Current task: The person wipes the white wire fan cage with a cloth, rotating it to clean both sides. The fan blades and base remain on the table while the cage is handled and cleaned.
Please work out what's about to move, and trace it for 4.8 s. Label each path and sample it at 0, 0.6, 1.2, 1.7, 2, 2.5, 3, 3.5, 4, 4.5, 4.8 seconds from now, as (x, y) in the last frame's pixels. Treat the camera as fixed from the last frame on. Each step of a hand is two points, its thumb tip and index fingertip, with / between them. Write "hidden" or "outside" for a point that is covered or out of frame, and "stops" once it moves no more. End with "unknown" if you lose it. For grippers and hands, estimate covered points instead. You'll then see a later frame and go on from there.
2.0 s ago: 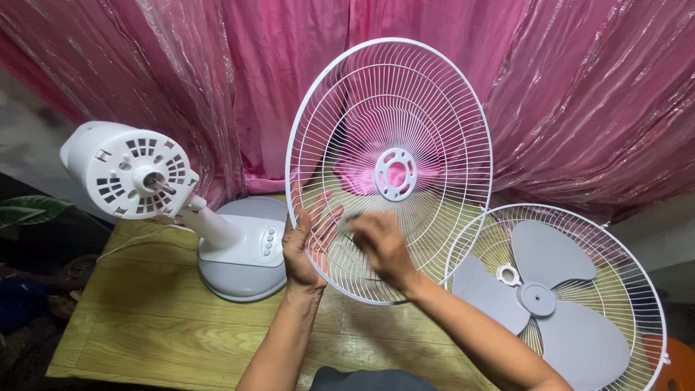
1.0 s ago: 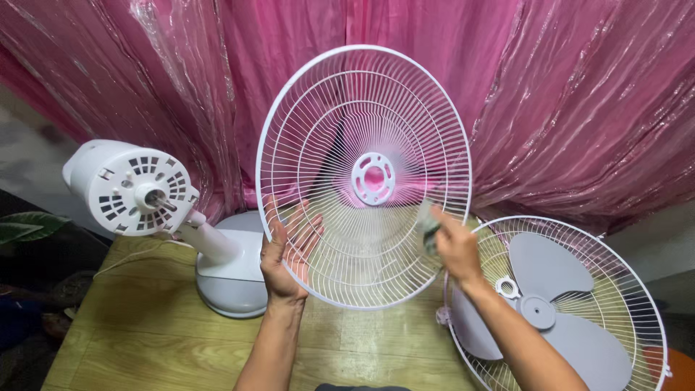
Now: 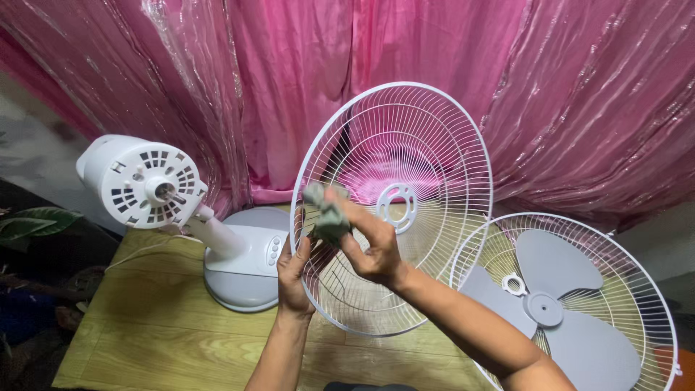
white wire fan cage: (395, 207) (365, 189) (388, 198) (405, 228) (430, 228) (419, 229) (416, 231) (434, 237) (435, 234) (414, 220) (429, 210)
gray-green cloth: (328, 214) (465, 140) (498, 172) (481, 159) (392, 175) (428, 157) (385, 201) (372, 207) (369, 211) (367, 224) (350, 217)
left hand: (305, 243)/(311, 215) (271, 256)/(244, 212) (269, 207)/(279, 187) (287, 219)/(310, 216) (320, 224)/(337, 218) (304, 227)/(323, 221) (301, 220)/(320, 217) (319, 222)/(336, 219) (320, 220)/(338, 221) (301, 219)/(317, 213) (319, 224)/(331, 217)
right hand: (336, 234)/(326, 206) (475, 129)/(478, 134) (499, 172)/(494, 165) (491, 150)/(499, 130) (373, 183)/(372, 158) (437, 150)/(438, 145) (385, 215)/(376, 194) (366, 233)/(357, 195) (367, 234)/(350, 220) (359, 257)/(344, 233) (344, 237)/(332, 215)

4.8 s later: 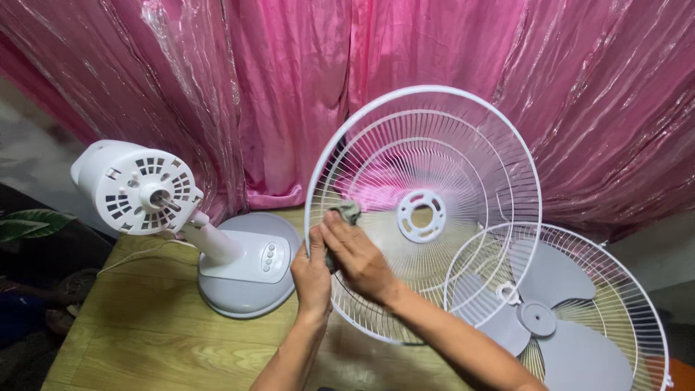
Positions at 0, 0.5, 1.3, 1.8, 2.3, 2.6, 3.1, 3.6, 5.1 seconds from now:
white wire fan cage: (421, 215) (405, 206) (398, 193) (395, 188) (395, 184) (391, 184) (401, 191) (407, 199) (424, 228)
gray-green cloth: (342, 223) (348, 222) (361, 218) (382, 213) (406, 199) (346, 250) (353, 198) (341, 197) (378, 178)
left hand: (311, 230)/(323, 222) (293, 234)/(309, 227) (287, 233)/(303, 225) (286, 229)/(301, 220) (285, 227)/(301, 218) (288, 225)/(302, 217) (294, 228)/(309, 219) (294, 231)/(312, 224) (315, 229)/(329, 222)
right hand: (336, 243)/(324, 220) (352, 234)/(346, 217) (352, 244)/(351, 226) (387, 230)/(391, 204) (404, 211)/(398, 201) (350, 267)/(338, 259) (354, 238)/(354, 198) (350, 228)/(338, 209) (371, 213)/(373, 176)

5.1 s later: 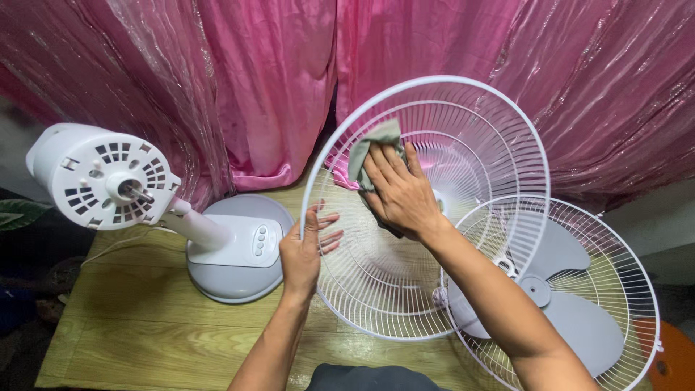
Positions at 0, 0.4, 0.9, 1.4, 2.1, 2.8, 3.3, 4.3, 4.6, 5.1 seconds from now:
white wire fan cage: (424, 207) (401, 199) (415, 213) (410, 220) (404, 213) (380, 153) (362, 161) (375, 226) (380, 235) (378, 223)
gray-green cloth: (374, 155) (383, 175) (400, 171) (411, 176) (453, 134) (340, 233) (472, 186) (435, 170) (373, 192) (414, 147)
left hand: (309, 212)/(323, 204) (285, 213)/(300, 204) (299, 215)/(313, 209) (298, 209)/(312, 206) (286, 193)/(302, 193) (267, 177)/(285, 174) (248, 184)/(268, 182) (359, 152)/(364, 136) (347, 146)/(375, 138) (376, 157)/(392, 148)
right hand: (367, 193)/(369, 153) (380, 202)/(382, 162) (405, 154)/(403, 147) (398, 207)/(395, 190) (462, 162)/(454, 144) (333, 252)/(337, 245) (489, 171)/(493, 175) (437, 151)/(448, 116) (393, 178)/(385, 146) (394, 140)/(392, 116)

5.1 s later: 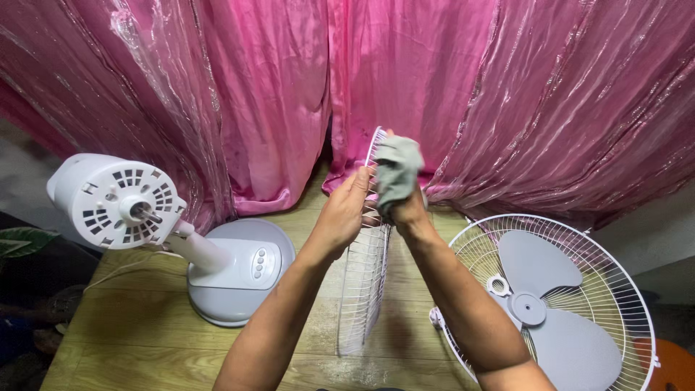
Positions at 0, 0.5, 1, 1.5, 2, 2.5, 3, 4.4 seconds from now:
white wire fan cage: (366, 241) (338, 221) (336, 221) (334, 221) (332, 223) (332, 221) (338, 221) (351, 224)
gray-green cloth: (396, 171) (392, 244) (361, 191) (338, 182) (347, 224) (378, 233) (321, 155) (415, 184)
left hand: (362, 180)/(378, 172) (315, 147)/(311, 141) (322, 159)/(300, 137) (307, 170)/(278, 152) (295, 174)/(269, 159) (293, 176)/(265, 161) (287, 189)/(275, 175) (270, 206)/(266, 188)
right hand: (378, 165)/(376, 143) (393, 207)/(404, 186) (354, 202)/(357, 181) (329, 202)/(336, 177) (341, 238)/(342, 218) (373, 246)/(380, 235) (327, 171)/(326, 150) (420, 143)/(416, 148)

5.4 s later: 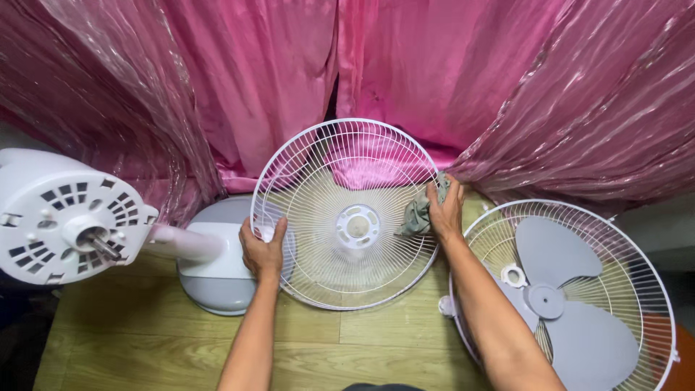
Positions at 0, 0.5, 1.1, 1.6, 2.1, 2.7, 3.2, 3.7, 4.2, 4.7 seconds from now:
white wire fan cage: (352, 218) (361, 234) (369, 237) (373, 233) (372, 234) (376, 231) (379, 228) (380, 227) (381, 227) (386, 220)
gray-green cloth: (421, 211) (420, 228) (343, 221) (410, 196) (365, 174) (379, 243) (400, 242) (342, 188) (421, 204) (410, 195)
left hand: (287, 221)/(252, 217) (319, 218)/(276, 198) (326, 220)/(299, 200) (329, 222)/(304, 200) (328, 222)/(303, 202) (334, 234)/(309, 204) (328, 231)/(312, 203) (333, 237)/(311, 204) (334, 234)/(312, 203) (343, 236)/(318, 209)
right hand: (431, 184)/(446, 176) (404, 230)/(432, 204) (336, 242)/(334, 226) (403, 206)/(405, 185) (365, 186)/(359, 170) (376, 257)/(378, 230) (398, 262)/(391, 238) (344, 205)/(333, 186) (421, 222)/(414, 197) (411, 206)/(405, 184)

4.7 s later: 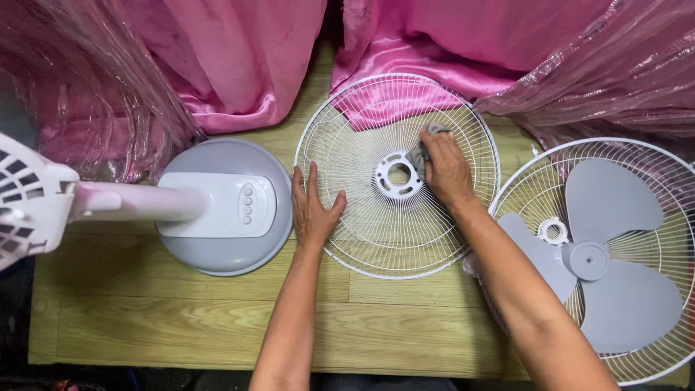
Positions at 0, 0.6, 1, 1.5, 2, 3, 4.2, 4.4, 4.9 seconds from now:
gray-green cloth: (428, 143) (388, 180) (384, 214) (396, 211) (432, 178) (449, 130) (398, 104) (402, 101) (354, 108)
left hand: (345, 196)/(313, 163) (339, 195)/(338, 163) (342, 195)/(340, 163) (341, 194)/(338, 162) (341, 197)/(340, 166) stops
right hand: (429, 157)/(423, 130) (369, 197)/(396, 167) (374, 235)/(389, 200) (390, 239)/(399, 202) (418, 194)/(441, 161) (451, 126)/(466, 103) (400, 104)/(404, 84) (404, 109)/(405, 85) (342, 131)/(343, 103)

